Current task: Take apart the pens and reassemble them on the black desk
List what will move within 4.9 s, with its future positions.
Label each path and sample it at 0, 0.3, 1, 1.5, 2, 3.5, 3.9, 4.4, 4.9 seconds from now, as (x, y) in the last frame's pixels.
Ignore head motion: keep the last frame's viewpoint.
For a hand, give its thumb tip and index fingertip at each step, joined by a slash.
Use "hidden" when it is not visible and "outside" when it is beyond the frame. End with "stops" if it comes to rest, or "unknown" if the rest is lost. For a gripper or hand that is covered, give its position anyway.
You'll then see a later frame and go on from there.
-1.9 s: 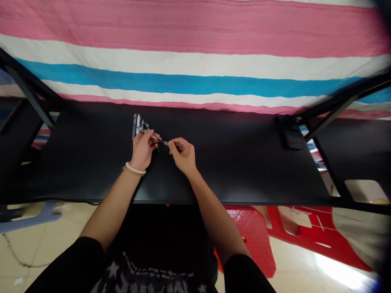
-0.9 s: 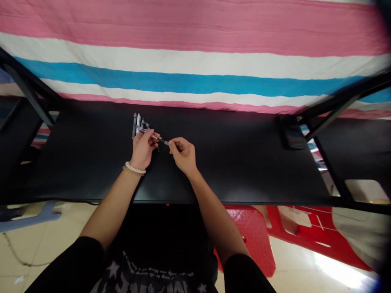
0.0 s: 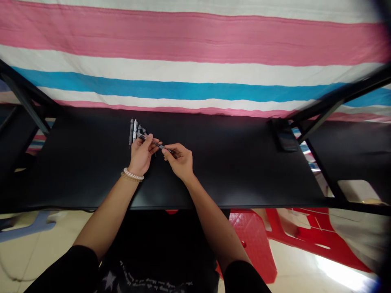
grey and black click pen: (157, 145) (157, 144) (153, 141) (154, 142) (153, 141) (142, 150) (153, 144) (163, 136) (162, 140)
left hand: (153, 133)/(150, 138) (154, 133)/(148, 133) (153, 133)/(142, 130) (152, 132)/(143, 130) (153, 133)/(145, 130) (122, 128)/(134, 150) (145, 133)/(157, 138) (158, 147)/(163, 145) (156, 144)/(162, 144)

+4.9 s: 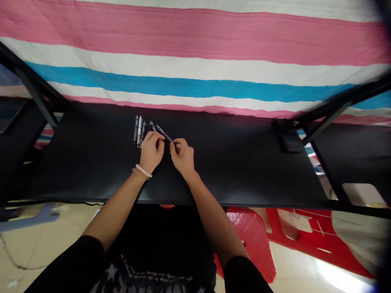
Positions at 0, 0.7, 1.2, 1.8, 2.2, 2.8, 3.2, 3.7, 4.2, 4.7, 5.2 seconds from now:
left hand: (160, 141)/(166, 141) (167, 138)/(167, 137) (162, 132)/(159, 128) (166, 134)/(159, 134) stops

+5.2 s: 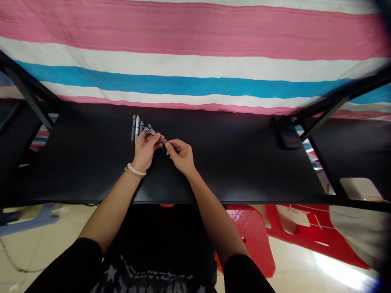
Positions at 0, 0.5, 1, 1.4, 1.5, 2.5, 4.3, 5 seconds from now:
grey and black click pen: (161, 140) (160, 140) (161, 139) (161, 138) (161, 138) (150, 147) (165, 139) hidden
bunch of grey and white pens: (137, 129) (137, 129) (137, 129) (137, 129) (137, 129) (137, 129) (136, 129) (164, 137)
left hand: (162, 133)/(155, 134) (161, 133)/(155, 134) (161, 132)/(155, 133) (161, 131)/(155, 133) (161, 132)/(155, 133) (130, 123)/(138, 145) (142, 132)/(137, 127) (162, 142)/(159, 132)
right hand: (165, 143)/(164, 145) (163, 145)/(165, 145) (165, 143)/(165, 139) (167, 142)/(165, 143) (168, 141)/(166, 148) (168, 141)/(168, 149) (168, 145)/(169, 146) (163, 153)/(163, 153)

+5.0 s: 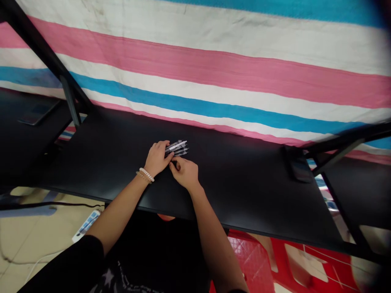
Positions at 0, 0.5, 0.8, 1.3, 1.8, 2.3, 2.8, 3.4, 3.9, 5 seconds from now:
bunch of grey and white pens: (174, 149) (178, 154) stops
left hand: (172, 153)/(171, 143) (177, 161)/(177, 147) (176, 162)/(178, 151) (175, 160)/(178, 154) stops
right hand: (171, 163)/(171, 163) (177, 164)/(180, 167) (178, 158)/(178, 162) (178, 158)/(178, 161) (179, 157)/(178, 160) (178, 157)/(177, 161) stops

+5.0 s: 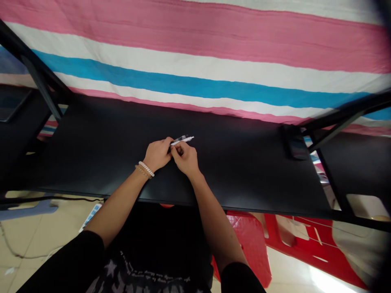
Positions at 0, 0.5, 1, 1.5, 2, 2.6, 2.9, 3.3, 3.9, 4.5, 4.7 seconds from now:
bunch of grey and white pens: (178, 143) (178, 138) (183, 140) (184, 142) (184, 150) (178, 143) (175, 146) (176, 146) (176, 143) stops
left hand: (171, 148)/(173, 143) (176, 145)/(174, 139) (179, 150)/(179, 139) (183, 154)/(185, 142) (186, 158)/(189, 150) (183, 155)/(182, 151) (184, 158)/(180, 157) (184, 149)/(184, 149) (180, 139)/(178, 142) (182, 141)/(176, 150) (178, 140)/(176, 146)
right hand: (172, 147)/(174, 152) (173, 143)/(182, 139) (174, 140)/(177, 131) (177, 144)/(184, 132) (176, 149)/(179, 138) (169, 150)/(171, 140) (174, 142)/(170, 143) (177, 137)/(173, 142) (180, 134)/(176, 140) (180, 137)/(178, 143) (178, 138)/(177, 143)

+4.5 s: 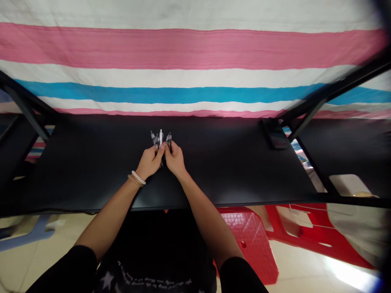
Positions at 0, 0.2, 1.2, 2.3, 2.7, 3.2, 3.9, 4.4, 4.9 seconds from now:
left hand: (166, 146)/(162, 156) (163, 146)/(163, 152) (159, 146)/(156, 147) (158, 150)/(158, 144) (158, 149)/(157, 144) (159, 149)/(159, 144) (160, 150)/(161, 145) (160, 150)/(160, 147) (160, 150)/(160, 149)
right hand: (164, 143)/(163, 149) (163, 144)/(163, 149) (162, 145)/(160, 146) (164, 150)/(164, 141) (164, 150)/(162, 144) (164, 150)/(162, 147) stops

